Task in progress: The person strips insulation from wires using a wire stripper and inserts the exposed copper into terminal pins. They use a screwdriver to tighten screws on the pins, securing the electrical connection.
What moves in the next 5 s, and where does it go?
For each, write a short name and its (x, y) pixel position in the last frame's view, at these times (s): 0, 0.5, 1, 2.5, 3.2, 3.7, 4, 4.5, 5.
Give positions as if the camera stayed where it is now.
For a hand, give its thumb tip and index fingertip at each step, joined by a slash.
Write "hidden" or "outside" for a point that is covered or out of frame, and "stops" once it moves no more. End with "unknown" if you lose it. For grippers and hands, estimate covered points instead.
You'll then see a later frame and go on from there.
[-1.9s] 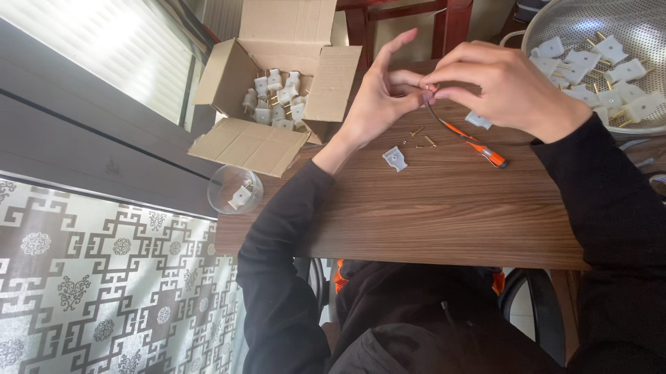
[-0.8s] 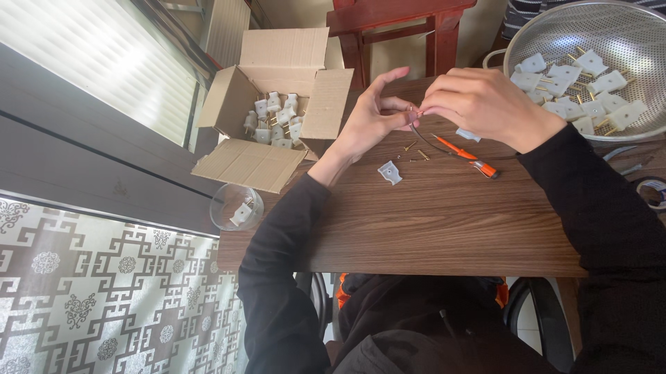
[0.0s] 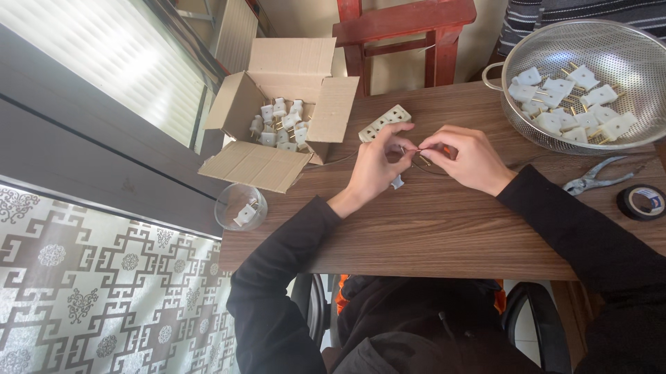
left hand: (412, 155)/(412, 125) (415, 157)/(413, 133) (422, 155)/(423, 153) (421, 157)/(422, 157) (422, 157)/(423, 156) (420, 156)/(422, 152) (422, 158)/(424, 154) (425, 161)/(426, 159) (419, 155)/(422, 154)
right hand: (425, 152)/(422, 149) (428, 154)/(425, 152) (429, 150)/(427, 152) (433, 152)/(430, 149) (432, 153)/(431, 153) (431, 149)/(428, 146) (426, 153)/(428, 152) (430, 152)/(433, 159) (437, 142)/(436, 143)

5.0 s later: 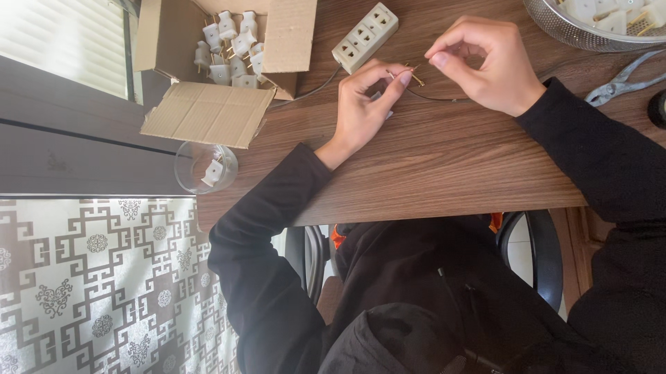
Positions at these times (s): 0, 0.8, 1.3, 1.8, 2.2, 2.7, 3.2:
left hand: (408, 76)/(411, 74) (413, 79)/(414, 78) (409, 74)/(413, 71) (412, 78)/(416, 73) (415, 79)/(417, 75) (414, 79)/(411, 89) (414, 82)/(415, 75)
right hand: (431, 54)/(430, 55) (422, 64)/(426, 69) (428, 59)/(422, 59) (421, 69)/(420, 72) (422, 70)/(426, 73) (420, 73)/(418, 72) (423, 77)/(420, 71)

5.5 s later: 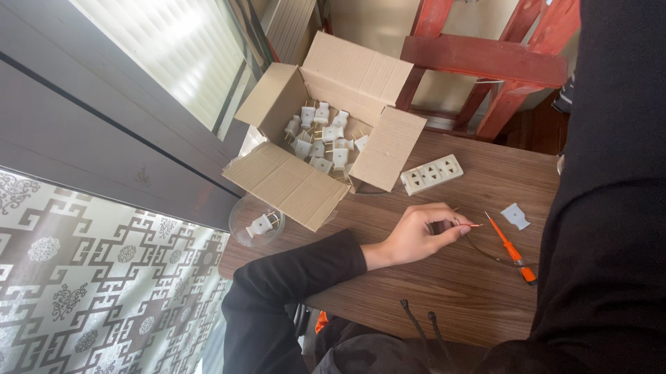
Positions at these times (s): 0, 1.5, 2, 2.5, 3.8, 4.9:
dark electrical cable with red and white wire ends: (467, 237) (473, 231) (480, 236) (483, 246) (473, 233) (472, 240)
left hand: (467, 230)/(470, 228) (466, 222)/(470, 224) (479, 229)/(488, 231) (486, 242)/(494, 236) (477, 224)/(482, 223) (475, 224)/(484, 224)

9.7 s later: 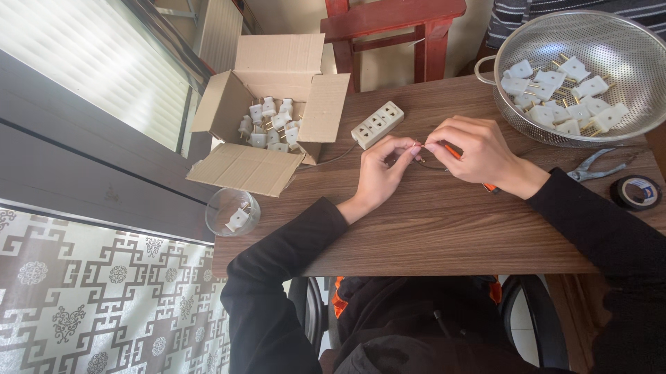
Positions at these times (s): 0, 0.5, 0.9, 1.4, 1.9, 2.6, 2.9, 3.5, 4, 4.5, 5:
dark electrical cable with red and white wire ends: (417, 158) (418, 159) (419, 160) (418, 161) (417, 156) (420, 159) (417, 157) (416, 141) (423, 138) (415, 149) (409, 150)
left hand: (416, 147)/(420, 144) (420, 151)/(424, 147) (421, 151)/(425, 147) (420, 151)/(426, 147) (413, 146)/(415, 143) (418, 148)/(420, 145) (416, 147)/(418, 144) (412, 140)/(413, 133) (412, 137)/(411, 131) (408, 154)/(408, 136) (402, 156)/(398, 150)
right hand: (430, 142)/(428, 146) (422, 144)/(420, 144) (427, 145)/(424, 143) (430, 144)/(429, 145) (436, 129)/(435, 129) (427, 139)/(430, 143) (430, 133)/(431, 138) (426, 137)/(423, 129) (422, 140)/(421, 134) (421, 147)/(418, 145) (418, 147)/(413, 148)

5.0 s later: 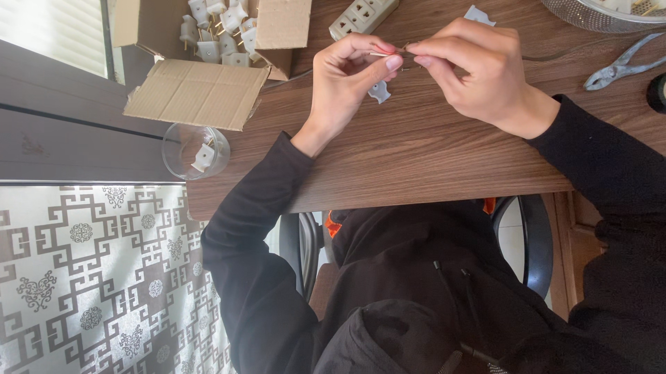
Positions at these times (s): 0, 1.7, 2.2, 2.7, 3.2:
dark electrical cable with red and white wire ends: (406, 52) (456, 26) outside outside outside
left hand: (397, 61)/(391, 53) (461, 38)/(459, 32) unknown
right hand: (419, 46)/(412, 48) (480, 17)/(482, 36) unknown

